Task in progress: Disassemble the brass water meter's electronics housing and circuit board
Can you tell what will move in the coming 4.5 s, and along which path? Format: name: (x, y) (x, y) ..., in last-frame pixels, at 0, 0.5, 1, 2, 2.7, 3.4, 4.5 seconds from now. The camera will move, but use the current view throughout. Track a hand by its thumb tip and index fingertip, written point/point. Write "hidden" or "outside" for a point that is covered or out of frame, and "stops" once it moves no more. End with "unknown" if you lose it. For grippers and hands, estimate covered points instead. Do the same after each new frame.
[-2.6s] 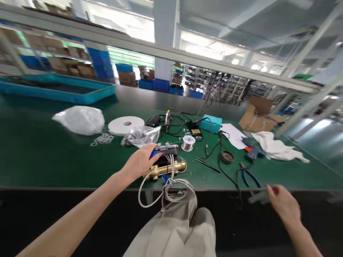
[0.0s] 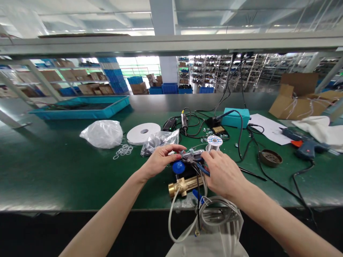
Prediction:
brass water meter with black housing: (188, 176) (187, 177) (188, 176) (188, 177) (193, 174) stops
blue-handled cutting pliers: (198, 165) (195, 161) (197, 161) (197, 159) (213, 157) (211, 156) (219, 160)
clear plastic housing cover: (189, 155) (188, 154) (189, 154) (189, 154) (197, 154) (197, 152) (188, 154)
left hand: (182, 156)/(185, 150) (181, 157)/(185, 150) (182, 155)/(186, 151) (182, 155)/(186, 151) (197, 153)/(192, 150) (197, 155)/(195, 150) (201, 130)/(198, 131)
right hand: (206, 170)/(203, 160) (201, 162)/(200, 159) (202, 163)/(202, 160) (203, 158)/(204, 159) (218, 159)/(216, 153) (218, 156)/(215, 154) (223, 162)/(223, 162)

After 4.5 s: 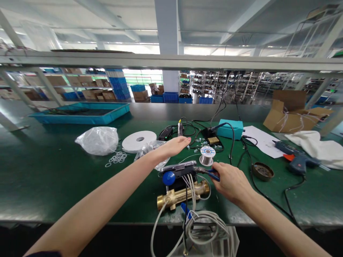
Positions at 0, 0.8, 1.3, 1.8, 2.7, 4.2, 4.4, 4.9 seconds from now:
blue-handled cutting pliers: (209, 173) (197, 177) (318, 186) (332, 202) stops
black tweezers: (241, 186) (241, 186) (241, 186) (237, 181) (204, 184) (188, 190) (186, 190) (185, 190)
clear plastic housing cover: (179, 166) (180, 166) (177, 164) (179, 167) (184, 172) stops
left hand: (193, 142)/(190, 142) (180, 172)/(177, 171) (178, 166)/(171, 168) unknown
right hand: (213, 175)/(213, 175) (198, 180)/(200, 182) (320, 185)/(324, 191) (255, 181)/(253, 181) (214, 190)/(210, 187) (200, 201)/(195, 190) (200, 199)/(198, 200) (192, 198)/(191, 201)

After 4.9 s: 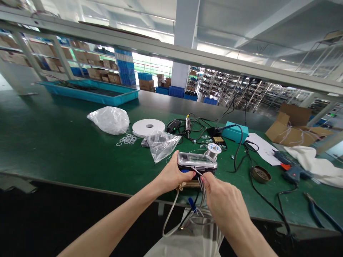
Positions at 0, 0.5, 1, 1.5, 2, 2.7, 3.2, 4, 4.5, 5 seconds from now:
brass water meter with black housing: (196, 171) (193, 168) (198, 170) (199, 170) (199, 172) (161, 173) (160, 172) (154, 180) stops
black tweezers: (199, 173) (205, 156) (226, 163) (230, 162) (227, 160) (224, 157) (224, 157) hidden hidden hidden
clear plastic housing cover: (197, 161) (200, 149) (203, 146) (203, 147) (193, 146) (193, 186) stops
green circuit board with LCD: hidden hidden (201, 149) (201, 149) (196, 162) (190, 180) stops
black electric screwdriver: (188, 126) (188, 126) (188, 126) (188, 126) (188, 126) (188, 126) (188, 126) (188, 126) (196, 120) (206, 114)
left hand: (196, 174)/(185, 154) (196, 179)/(187, 152) (196, 176)/(184, 150) (196, 174)/(185, 149) (196, 181)/(186, 150) (161, 183)/(152, 165) (157, 188)/(154, 168) (188, 204)/(186, 189) unknown
right hand: (205, 180)/(203, 184) (210, 157)/(210, 164) (232, 166)/(227, 174) (233, 164)/(235, 163) (188, 145)/(194, 143) (199, 193)/(197, 194) (201, 178)/(201, 195) (202, 145)/(204, 152) unknown

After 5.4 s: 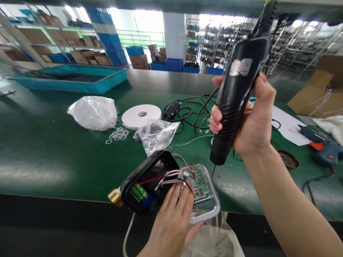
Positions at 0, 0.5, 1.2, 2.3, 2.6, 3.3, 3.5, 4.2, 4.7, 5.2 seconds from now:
green circuit board with LCD: (198, 186) (198, 186) (198, 186) (198, 186) (191, 190) (190, 188) (189, 187) (189, 186) (189, 189) (195, 186)
black electric screwdriver: (238, 96) (246, 116) (246, 113) (261, 108) (287, 140) (276, 164) (269, 162) (259, 151) (279, 154) (309, 130)
left hand: (203, 220)/(195, 192) (202, 220)/(195, 192) (202, 219)/(194, 193) (205, 225)/(194, 193) (188, 215)/(185, 208) (184, 210)/(189, 208) (187, 210)/(191, 206) (186, 212)/(192, 208) (186, 215)/(194, 209) (194, 207)/(195, 206)
right hand: (263, 73)/(213, 82) (224, 117)/(218, 113) (208, 123)/(209, 116) (218, 124)/(224, 114) (270, 129)/(276, 118) (246, 168)/(254, 150) (222, 172)/(234, 156) (191, 179)/(206, 172) (226, 172)/(233, 160) (271, 131)/(272, 125)

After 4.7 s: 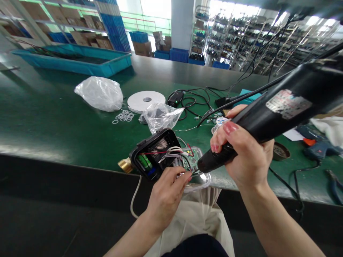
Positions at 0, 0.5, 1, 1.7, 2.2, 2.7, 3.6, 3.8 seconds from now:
brass water meter with black housing: (154, 156) (157, 154) (154, 154) (153, 145) (153, 149) (161, 130) (170, 153) (170, 153)
clear plastic housing cover: (195, 169) (197, 169) (198, 169) (199, 167) (201, 166) (199, 169) stops
green circuit board with LCD: (189, 162) (194, 162) (194, 161) (201, 148) (191, 154) (195, 163) (195, 163) (199, 163)
black electric screwdriver: (268, 116) (296, 100) (228, 99) (224, 102) (210, 103) (201, 104) stops
left hand: (186, 179)/(193, 176) (192, 176)/(193, 176) (193, 173)/(190, 175) (199, 153)/(196, 159) (191, 166)/(193, 169) (203, 144)/(202, 151) (206, 140)/(201, 139) (200, 178)/(201, 168)
right hand: (226, 124)/(232, 119) (264, 100)/(266, 96) (214, 90)/(218, 93) (211, 90)/(216, 95) unknown

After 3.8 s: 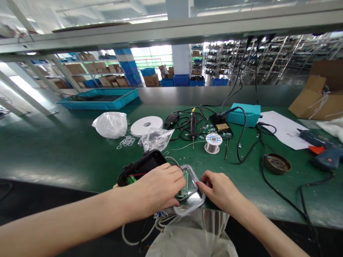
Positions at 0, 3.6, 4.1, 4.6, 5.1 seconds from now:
blue-handled cutting pliers: hidden (278, 186) (174, 177) (171, 177) (161, 182)
clear plastic housing cover: (189, 190) (300, 179) stops
green circuit board with LCD: (182, 183) (154, 152) (155, 152) (157, 152) (148, 150)
left hand: (180, 200)/(180, 189) (147, 156)/(147, 161) (144, 158)/(149, 159) (144, 159)/(151, 156) (131, 152)/(141, 150)
right hand: (199, 183)/(203, 185) (260, 195)/(254, 175) (191, 187)/(179, 166) (186, 185)/(177, 165) (170, 186)/(165, 173)

